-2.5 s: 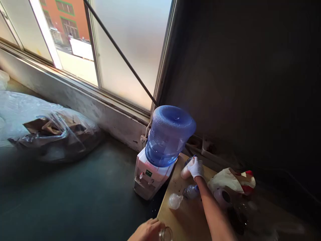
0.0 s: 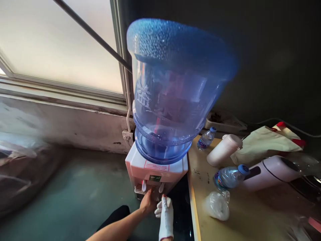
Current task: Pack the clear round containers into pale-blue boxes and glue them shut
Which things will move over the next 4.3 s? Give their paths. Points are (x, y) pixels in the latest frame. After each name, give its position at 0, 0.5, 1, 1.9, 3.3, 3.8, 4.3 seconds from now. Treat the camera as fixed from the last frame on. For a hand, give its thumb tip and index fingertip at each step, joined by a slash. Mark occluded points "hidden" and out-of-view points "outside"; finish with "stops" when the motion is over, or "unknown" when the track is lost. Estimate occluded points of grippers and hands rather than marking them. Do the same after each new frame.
clear glass cup: (155, 196) (157, 192) (158, 192) (159, 192) (157, 193) (158, 192) (144, 198)
left hand: (160, 197)/(159, 191) (163, 193)/(162, 188) (161, 193)/(159, 188) (161, 193)/(159, 187) (161, 196)/(159, 189) (161, 195)/(159, 188) (148, 196)/(146, 191)
right hand: (164, 192)/(161, 201) (161, 190)/(164, 199) (164, 196)/(166, 203) (163, 213)/(166, 221) (160, 191)/(161, 190) (159, 194)/(161, 191) (147, 187)/(147, 197)

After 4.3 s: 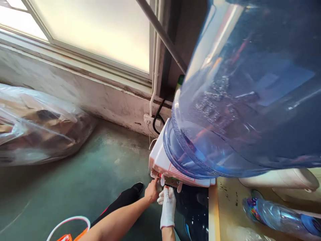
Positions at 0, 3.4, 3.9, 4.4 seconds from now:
clear glass cup: (159, 187) (159, 180) stops
left hand: (163, 187)/(161, 180) (162, 182)/(161, 174) stops

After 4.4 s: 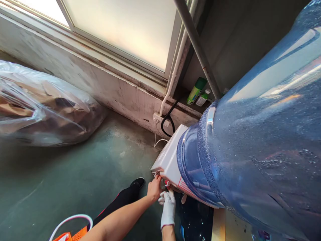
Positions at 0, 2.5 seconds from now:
clear glass cup: (162, 184) (176, 193)
left hand: (166, 186)/(164, 178) (177, 195)/(176, 184)
right hand: (164, 187)/(164, 188) (184, 205)/(181, 212)

